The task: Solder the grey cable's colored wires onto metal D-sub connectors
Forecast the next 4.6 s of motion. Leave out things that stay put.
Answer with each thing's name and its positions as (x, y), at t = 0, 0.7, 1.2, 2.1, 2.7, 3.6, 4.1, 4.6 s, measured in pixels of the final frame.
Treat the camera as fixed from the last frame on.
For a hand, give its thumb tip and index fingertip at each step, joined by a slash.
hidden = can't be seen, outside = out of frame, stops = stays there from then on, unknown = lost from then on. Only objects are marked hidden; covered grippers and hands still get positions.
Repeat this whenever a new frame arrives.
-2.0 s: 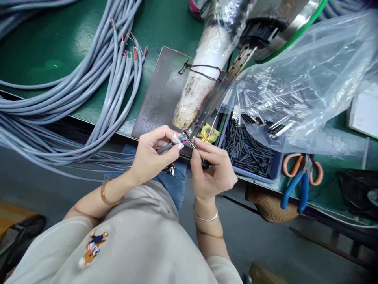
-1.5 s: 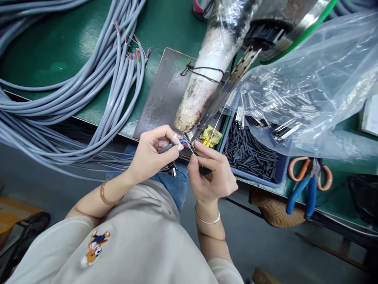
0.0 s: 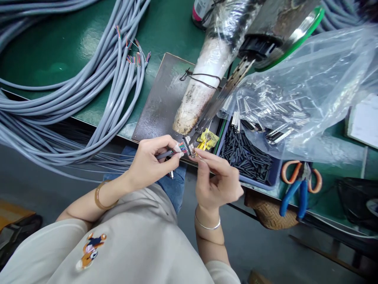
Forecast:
grey cable with metal D-sub connector: (183, 148) (186, 165) (182, 148) (183, 144) (183, 142) (187, 184) (182, 176) (180, 167)
thin solder wire: (208, 134) (208, 161) (214, 137) (212, 135) (213, 133) (210, 140) stops
black tweezers: hidden hidden hidden hidden hidden (316, 176) (299, 181) (268, 191)
left hand: (181, 155)/(177, 157) (179, 169)/(182, 175) (184, 156)/(177, 155) (182, 149)/(177, 150) (183, 148)/(176, 150) (182, 190)/(181, 193) (184, 183)/(181, 169) (182, 175)/(173, 173)
right hand: (199, 162)/(199, 163) (195, 172)/(198, 184) (193, 162)/(195, 162) (191, 158)/(193, 161) (188, 159)/(190, 164) (337, 177)/(328, 176) unknown

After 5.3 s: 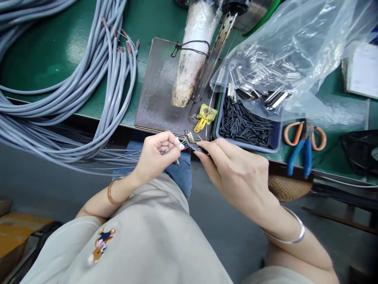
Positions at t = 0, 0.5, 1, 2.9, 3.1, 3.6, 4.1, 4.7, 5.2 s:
grey cable with metal D-sub connector: (184, 144) (185, 144) (180, 140) (184, 144) (184, 143) (202, 183) (182, 139) (188, 144) (188, 147)
thin solder wire: (209, 117) (209, 117) (209, 117) (209, 117) (209, 117) (270, 123) (245, 108) (217, 110) (219, 112)
black tweezers: (200, 148) (195, 147) (225, 146) (303, 130) stops
left hand: (186, 149)/(179, 150) (183, 151)/(180, 154) (181, 140)/(174, 145) (186, 145)/(178, 148) (184, 147)/(177, 146) (194, 186)/(199, 196) (189, 138)/(182, 139) (191, 149)/(189, 148) (191, 152)/(187, 150)
right hand: (197, 152)/(199, 148) (199, 150)/(200, 153) (212, 149)/(209, 144) (230, 128)/(231, 121) (201, 145)/(203, 138) (267, 149)/(249, 145) (252, 117)/(254, 121) (200, 138)/(198, 141) (193, 142)/(194, 149)

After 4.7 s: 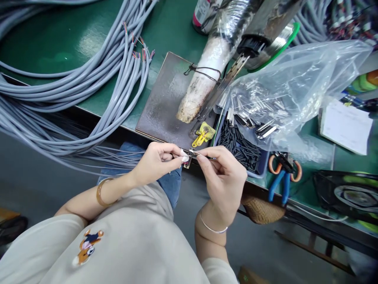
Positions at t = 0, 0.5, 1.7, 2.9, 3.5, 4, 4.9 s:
grey cable with metal D-sub connector: (186, 157) (185, 160) (186, 147) (187, 148) (186, 139) (188, 130) (188, 129)
thin solder wire: (217, 130) (218, 131) (224, 141) (214, 138) (217, 131) (214, 119) (211, 116)
left hand: (188, 162)/(186, 161) (187, 166)/(184, 163) (192, 154)/(179, 152) (190, 157)/(183, 157) (184, 145)/(184, 151) (184, 133)/(184, 142) (185, 133)/(186, 140)
right hand: (199, 154)/(196, 156) (191, 157)/(191, 163) (222, 162)/(225, 158) (195, 158)/(195, 161) (191, 155)/(191, 159) (193, 147)/(194, 153) (192, 140)/(192, 139)

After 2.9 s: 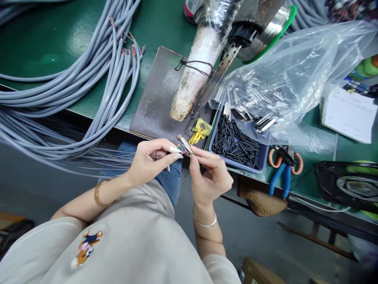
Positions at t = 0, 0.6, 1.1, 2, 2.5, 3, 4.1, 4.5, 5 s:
grey cable with metal D-sub connector: (181, 148) (180, 138) (181, 128) (181, 127) (181, 129) (182, 127) (180, 141) (178, 138) (181, 129)
thin solder wire: (208, 136) (210, 128) (207, 117) (203, 115) (206, 116) (203, 116) (205, 119) (205, 120) (206, 117)
left hand: (184, 156)/(178, 156) (178, 144)/(179, 150) (177, 132)/(178, 141) (178, 132)/(179, 139) (177, 133)/(178, 141) (179, 130)/(178, 141) (178, 145)/(177, 147) (178, 144)/(175, 147) (177, 135)/(178, 141)
right hand: (190, 157)/(191, 159) (186, 153)/(186, 158) (187, 145)/(189, 151) (186, 139)/(186, 137) (184, 141)/(186, 146) (184, 138)/(186, 140) unknown

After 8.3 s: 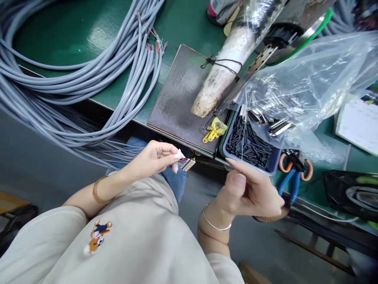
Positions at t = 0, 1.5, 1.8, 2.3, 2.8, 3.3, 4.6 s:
thin solder wire: (243, 142) (264, 136) (270, 139) (281, 141) (275, 131) (295, 149) (229, 122)
bundle of grey cables: (127, 109) (131, 94) (129, 113) (120, 115) (104, 118) (128, 111) (128, 111)
grey cable with exposed colored wires: hidden hidden hidden hidden hidden (121, 12) (188, 143)
left hand: (192, 158)/(180, 164) (147, 95)/(147, 58) (144, 79)/(137, 49) unknown
right hand: (230, 170)/(225, 156) (250, 158)/(239, 151) (252, 159)/(243, 153) (262, 163)/(249, 157) (259, 154)/(241, 147) (292, 171)/(274, 162) (209, 143)/(204, 142)

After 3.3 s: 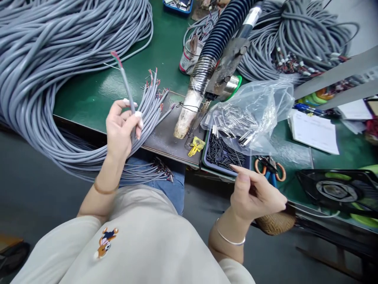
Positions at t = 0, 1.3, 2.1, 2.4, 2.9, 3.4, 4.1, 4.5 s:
thin solder wire: (237, 156) (201, 141) (202, 144) (203, 144) (201, 141) stops
grey cable with exposed colored wires: (129, 93) (175, 158) (178, 161) stops
left hand: (146, 116)/(145, 109) (180, 159)/(179, 161) (182, 163)/(181, 165) (179, 164)/(180, 165) (182, 164)/(179, 166) (180, 159)/(176, 164) (182, 159)/(177, 166) (184, 160)/(177, 166)
right hand: (239, 171)/(229, 166) (190, 157)/(187, 157) (184, 161)/(183, 164) (185, 161)/(181, 163) (184, 160)/(181, 161) (183, 162)/(183, 166) (184, 158)/(183, 158) (188, 157)/(187, 166)

